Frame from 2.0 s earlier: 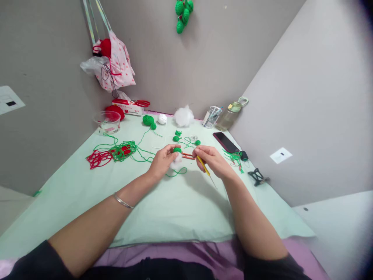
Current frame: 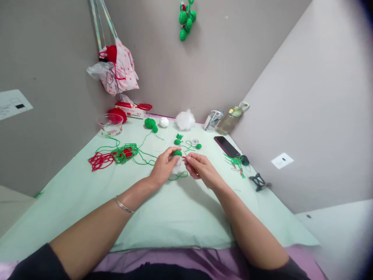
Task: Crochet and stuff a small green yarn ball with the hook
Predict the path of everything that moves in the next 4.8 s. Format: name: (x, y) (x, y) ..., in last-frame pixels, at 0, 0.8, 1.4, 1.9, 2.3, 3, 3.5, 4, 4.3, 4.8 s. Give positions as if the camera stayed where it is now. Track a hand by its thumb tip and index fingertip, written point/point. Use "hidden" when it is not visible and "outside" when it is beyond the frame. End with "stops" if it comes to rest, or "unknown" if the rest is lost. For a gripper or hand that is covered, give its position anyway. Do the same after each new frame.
small green crochet ball with white stuffing: (177, 155) (178, 157) (181, 156) (173, 147) (181, 156) (179, 154) (171, 148) (179, 155) (181, 157) (184, 158)
yellow crochet hook: (192, 166) (195, 174) (196, 178) (203, 194) (208, 183) hidden hidden hidden hidden hidden
left hand: (180, 157)/(181, 150) (181, 158)/(184, 154) (179, 157)/(185, 157) (173, 149)/(178, 147) (180, 154)/(185, 155) (179, 152)/(183, 152) (174, 146)/(176, 145) (179, 154)/(183, 152) (180, 158)/(184, 155) (186, 158)/(188, 153)
right hand: (185, 156)/(186, 165) (183, 158)/(183, 166) (182, 161)/(181, 170) (182, 183)/(175, 192) (188, 163)/(181, 156) (182, 157)/(185, 152) (182, 159)/(179, 172) (187, 153)/(192, 155) (182, 159)/(187, 170) (186, 158)/(191, 166)

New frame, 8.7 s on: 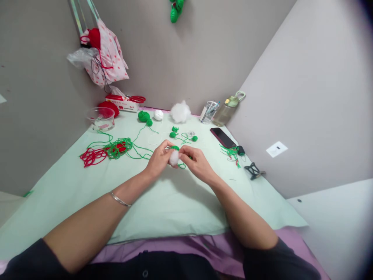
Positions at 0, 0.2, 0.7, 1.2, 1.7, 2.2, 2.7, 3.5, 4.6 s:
right hand: (180, 154)/(180, 160) (178, 154)/(180, 161) (182, 148)/(186, 154) (175, 150)/(180, 160) (179, 152)/(184, 158) (176, 153)/(181, 159) (180, 152)/(181, 158) (181, 154)/(182, 159) (177, 154)/(179, 159)

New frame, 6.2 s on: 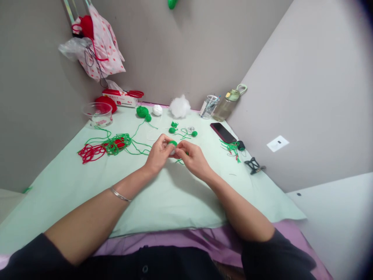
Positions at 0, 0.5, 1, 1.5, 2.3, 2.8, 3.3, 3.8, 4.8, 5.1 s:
left hand: (179, 145)/(172, 144) (174, 142)/(176, 141) (175, 146)/(178, 143) (183, 146)/(183, 143) (178, 141)/(182, 140) (177, 147)/(179, 142) (180, 146)/(174, 143) (175, 148)/(171, 145) (176, 148)/(171, 146) (184, 148)/(175, 144)

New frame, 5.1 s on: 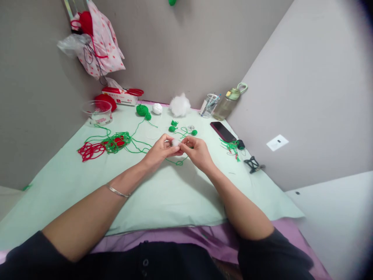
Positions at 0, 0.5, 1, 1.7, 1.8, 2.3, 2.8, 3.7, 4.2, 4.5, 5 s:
left hand: (183, 147)/(174, 143) (174, 148)/(171, 142) (177, 140)/(174, 141) (173, 142)/(168, 140) (172, 141)/(168, 139) (174, 144)/(172, 143) (177, 145)/(175, 142) (181, 145)/(177, 143) (175, 145)/(169, 140) (181, 145)/(172, 140) (175, 143)/(169, 139)
right hand: (179, 145)/(182, 149) (173, 151)/(175, 156) (177, 145)/(180, 151) (174, 147)/(174, 152) (177, 144)/(179, 148) (174, 148)/(177, 152) (179, 146)/(179, 152) (178, 143)/(181, 149) (173, 145)/(176, 153) (178, 142)/(182, 149) (172, 148)/(173, 153)

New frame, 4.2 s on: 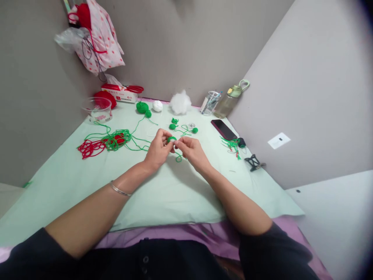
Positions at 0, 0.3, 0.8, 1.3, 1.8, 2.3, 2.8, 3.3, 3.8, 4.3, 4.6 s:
small green crochet ball with white stuffing: (172, 140) (175, 139) (171, 139) (169, 129) (169, 134) stops
yellow crochet hook: hidden hidden (206, 166) (204, 165) (200, 161) (196, 148) (193, 142) (188, 153) (191, 154) (182, 153) (191, 155)
left hand: (175, 142)/(170, 137) (182, 142)/(173, 138) (176, 141)/(169, 137) (172, 133)/(170, 126) (174, 136)/(171, 132) (175, 139)/(173, 134) (175, 138)/(173, 134) (176, 139)/(174, 134) (176, 139)/(175, 135) (173, 139)/(174, 136) (172, 139)/(172, 132)
right hand: (174, 142)/(177, 150) (178, 140)/(183, 147) (173, 146)/(174, 151) (198, 154)/(196, 148) (196, 152)/(195, 151) (202, 146)/(199, 147) (190, 138)/(187, 139) (181, 143)/(179, 150) (178, 141)/(178, 147) (172, 147)/(173, 150) (177, 143)/(173, 147)

